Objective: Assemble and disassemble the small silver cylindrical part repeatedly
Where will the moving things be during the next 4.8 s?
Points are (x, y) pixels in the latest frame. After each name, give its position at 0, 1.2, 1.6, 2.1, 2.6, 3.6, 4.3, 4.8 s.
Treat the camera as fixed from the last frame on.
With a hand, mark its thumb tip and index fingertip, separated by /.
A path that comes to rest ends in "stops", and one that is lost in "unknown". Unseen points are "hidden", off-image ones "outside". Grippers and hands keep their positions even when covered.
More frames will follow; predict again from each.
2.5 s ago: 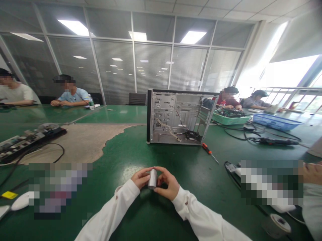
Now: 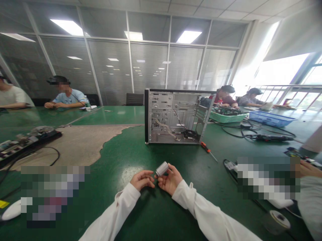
small silver cylinder: (162, 169) (154, 179) (153, 181) (155, 182) (152, 180) (143, 170) (154, 177) (153, 177)
left hand: (151, 180)/(153, 173) (151, 179)/(152, 171) (151, 184)/(154, 173) (153, 187)/(152, 167) (154, 184)/(150, 164) (142, 168)/(140, 165) (155, 183)/(154, 171) (153, 183)/(151, 166)
right hand: (167, 163)/(161, 169) (155, 191)/(160, 167) (155, 195)/(157, 169) (160, 186)/(159, 169) (160, 191)/(155, 176) (161, 182)/(159, 169) (161, 179)/(157, 172) (156, 174)/(154, 172)

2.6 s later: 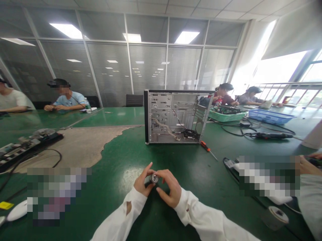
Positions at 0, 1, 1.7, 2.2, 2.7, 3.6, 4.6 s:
small silver cylinder: (153, 179) (144, 169) (155, 176) (154, 177) (146, 170) (147, 172) (150, 174)
left hand: (155, 183)/(151, 164) (143, 167)/(141, 165) (156, 183)/(155, 170) (155, 183)/(152, 165) (145, 176)/(143, 160) (140, 179)/(146, 168) (144, 179)/(149, 173)
right hand: (161, 189)/(156, 175) (162, 181)/(159, 168) (161, 178)/(158, 171) (157, 173)/(155, 172) (163, 175)/(162, 174) (168, 174)/(164, 171) (163, 181)/(160, 167)

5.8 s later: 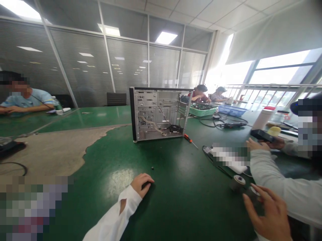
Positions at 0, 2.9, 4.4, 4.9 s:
small silver cylinder: (238, 183) (238, 183) (142, 169) (142, 168)
left hand: (149, 183)/(154, 183) (149, 183)/(154, 183) (141, 177)/(138, 163) (143, 174)/(143, 165)
right hand: (241, 195)/(247, 182) (243, 190)/(247, 177) (145, 176)/(142, 162) (151, 170)/(148, 160)

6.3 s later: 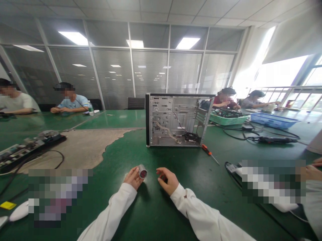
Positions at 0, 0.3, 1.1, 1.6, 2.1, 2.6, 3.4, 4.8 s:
small silver cylinder: (142, 172) (148, 176) (152, 173) (155, 170) (154, 172) (154, 176) (148, 173) (150, 178)
left hand: (140, 168)/(138, 168) (146, 170)/(143, 172) (145, 173)/(146, 171) (147, 177)/(148, 171) (150, 180)/(147, 171) (153, 181)/(150, 173) (143, 170)/(149, 171) (152, 186)/(151, 171)
right hand: (161, 180)/(157, 171) (157, 187)/(153, 172) (155, 180)/(155, 169) (161, 167)/(162, 166) (160, 168)/(159, 168) (157, 171)/(156, 171) (159, 171)/(155, 171) (156, 177)/(153, 172)

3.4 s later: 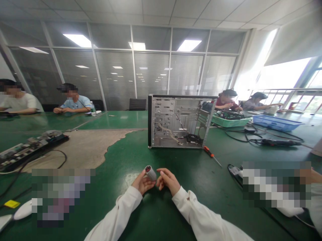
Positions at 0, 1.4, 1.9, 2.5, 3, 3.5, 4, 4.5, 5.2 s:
small silver cylinder: (150, 173) (153, 179) (155, 178) (155, 178) (151, 179) (153, 178) (152, 178) (152, 178) (145, 175)
left hand: (145, 170)/(151, 172) (154, 187)/(153, 172) (156, 190)/(159, 176) (157, 188)/(156, 175) (151, 183)/(152, 174) (154, 185)/(153, 174) (153, 185)/(153, 174) (152, 186)/(153, 174) (147, 181)/(145, 171)
right hand: (162, 172)/(158, 172) (158, 178)/(156, 173) (160, 187)/(158, 169) (158, 180)/(155, 174) (157, 187)/(154, 174) (159, 183)/(157, 173) (158, 185)/(152, 178) (158, 186)/(152, 177) (164, 182)/(159, 179)

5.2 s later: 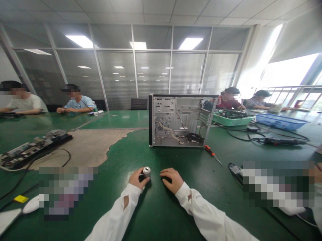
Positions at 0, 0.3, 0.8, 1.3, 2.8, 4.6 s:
small silver cylinder: (146, 173) (146, 173) (147, 174) (147, 174) (152, 178) (205, 218)
left hand: (148, 179)/(146, 169) (148, 178)/(146, 169) (141, 182)/(146, 168) (141, 181)/(146, 168) (146, 182)/(152, 174) (155, 186)/(161, 179)
right hand: (164, 180)/(160, 176) (167, 180)/(162, 178) (173, 167)/(172, 165) (172, 169)/(171, 166) (164, 182)/(162, 168) (206, 225)/(201, 202)

